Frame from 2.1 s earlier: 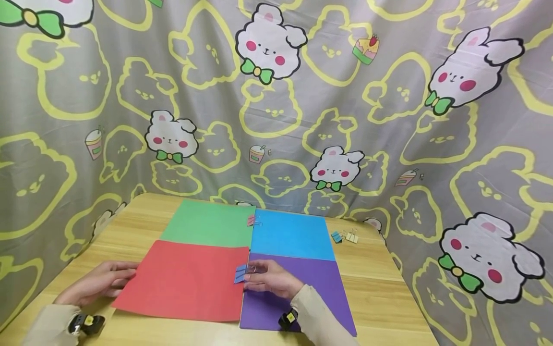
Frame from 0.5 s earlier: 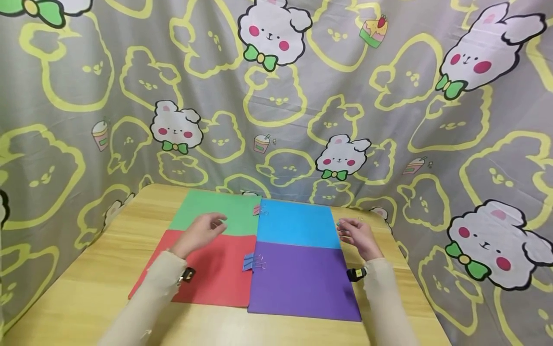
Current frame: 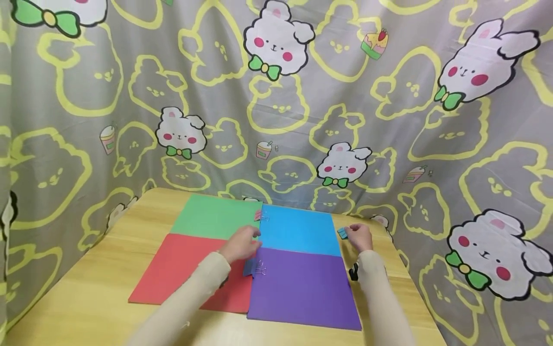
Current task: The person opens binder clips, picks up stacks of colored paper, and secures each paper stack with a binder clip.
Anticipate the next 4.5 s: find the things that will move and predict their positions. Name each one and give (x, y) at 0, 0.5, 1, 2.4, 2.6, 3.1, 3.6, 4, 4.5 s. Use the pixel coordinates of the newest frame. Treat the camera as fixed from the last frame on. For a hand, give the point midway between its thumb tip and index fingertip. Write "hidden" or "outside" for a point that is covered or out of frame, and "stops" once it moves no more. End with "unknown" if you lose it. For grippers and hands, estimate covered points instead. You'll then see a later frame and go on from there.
purple paper stack: (302, 286) (302, 286) (302, 286) (310, 287) (311, 287) (315, 286) stops
left hand: (260, 241) (268, 254) (266, 259) (273, 268) (273, 268) (273, 264) (272, 262) (276, 260) (276, 255)
right hand: (349, 230) (342, 232) (338, 234) (346, 235) (348, 235) (347, 240) (346, 237) (346, 235) (348, 230)

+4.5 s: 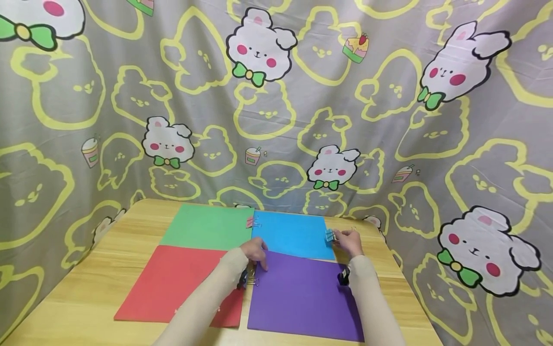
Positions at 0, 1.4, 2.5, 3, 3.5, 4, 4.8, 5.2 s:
purple paper stack: (302, 293) (307, 294) (311, 286) (311, 283) (308, 275) (299, 267) (287, 250) (280, 243)
teal binder clip: (329, 235) (336, 233) stops
left hand: (268, 262) (270, 268) (277, 258) (276, 253) (269, 246) (259, 244) (247, 237) (240, 234)

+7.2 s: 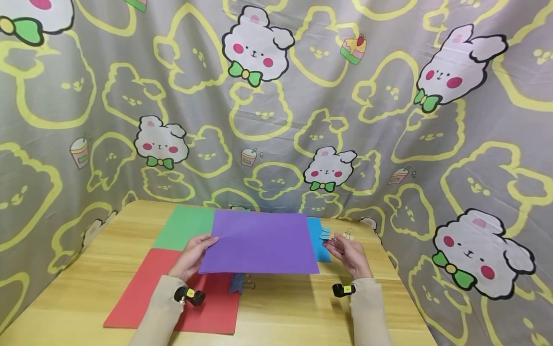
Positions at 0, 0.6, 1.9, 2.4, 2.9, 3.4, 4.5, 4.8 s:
teal binder clip: (325, 234) (324, 235) (322, 236) (320, 237) (318, 237) (316, 238) stops
right hand: (332, 237) (332, 238) (331, 239) (328, 240) (326, 240) (325, 241) (321, 243) (320, 243)

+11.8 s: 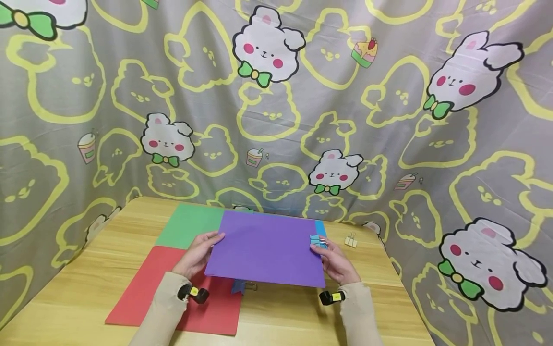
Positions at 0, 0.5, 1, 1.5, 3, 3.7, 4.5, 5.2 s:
purple paper stack: (268, 248) (267, 249) (267, 251) (270, 252) (288, 260) (295, 272) (301, 284) (306, 290)
teal binder clip: (316, 241) (315, 242) (315, 242) (318, 242) (335, 250) (342, 260) (347, 269) (350, 274)
left hand: (224, 236) (224, 238) (224, 239) (227, 240) (245, 245) (247, 256) (254, 267) (255, 273)
right hand: (314, 243) (313, 244) (314, 245) (317, 245) (332, 254) (340, 265) (346, 273) (349, 280)

